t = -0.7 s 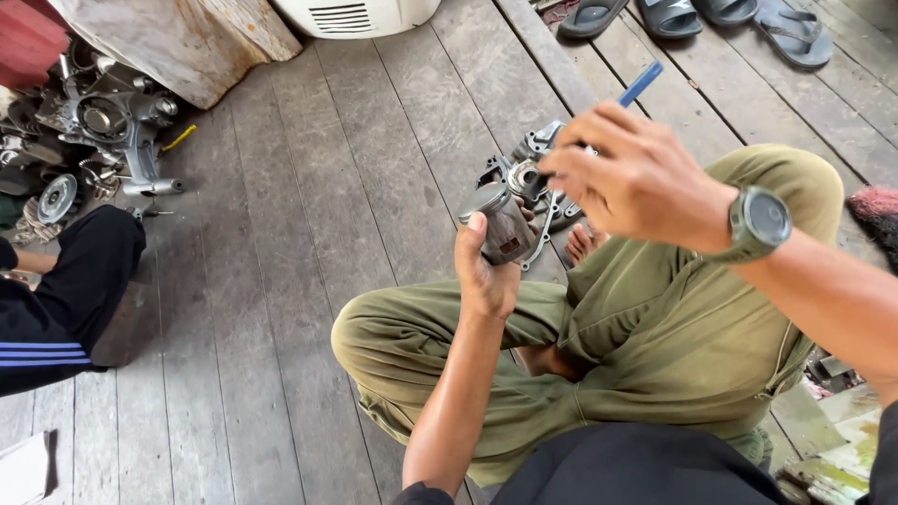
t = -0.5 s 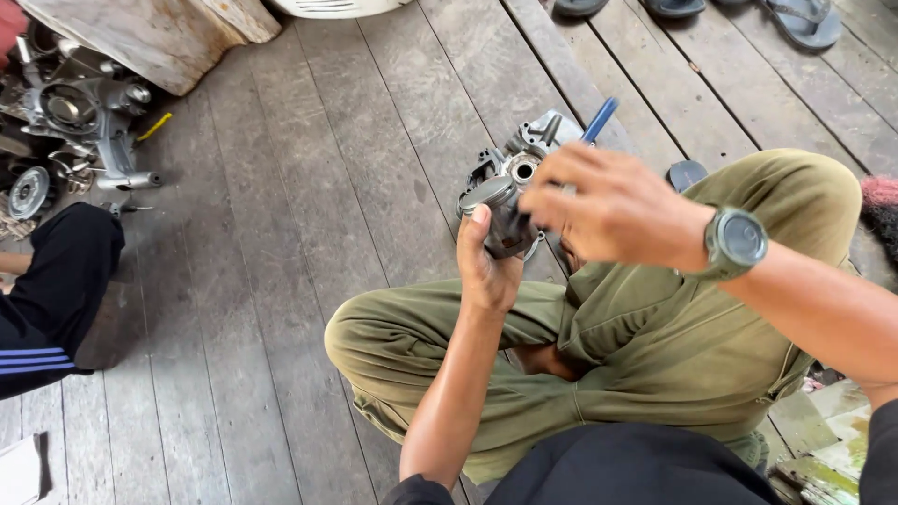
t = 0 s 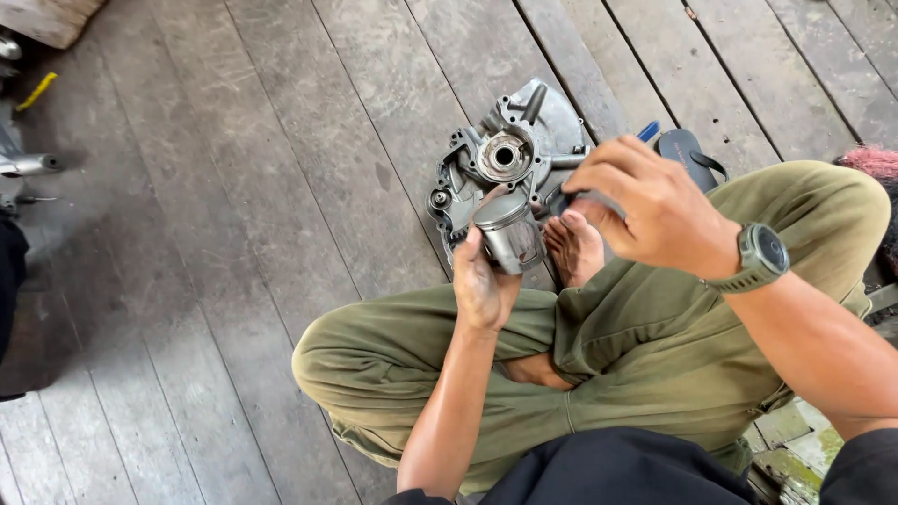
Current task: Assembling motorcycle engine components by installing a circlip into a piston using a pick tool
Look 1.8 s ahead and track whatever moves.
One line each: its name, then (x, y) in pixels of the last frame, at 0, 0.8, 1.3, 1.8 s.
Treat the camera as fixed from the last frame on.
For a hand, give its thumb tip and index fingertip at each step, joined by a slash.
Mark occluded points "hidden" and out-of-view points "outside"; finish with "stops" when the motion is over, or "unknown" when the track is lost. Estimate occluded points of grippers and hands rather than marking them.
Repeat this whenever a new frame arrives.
blue-handled pick tool: (634, 144) (607, 161) (627, 156) (600, 174)
left hand: (470, 226)/(498, 182) (493, 226)/(506, 186) (498, 234)/(505, 192) (496, 238)/(503, 200)
right hand: (567, 204)/(565, 187) (564, 233)/(552, 215) (572, 223)/(561, 202) (559, 242)/(547, 228)

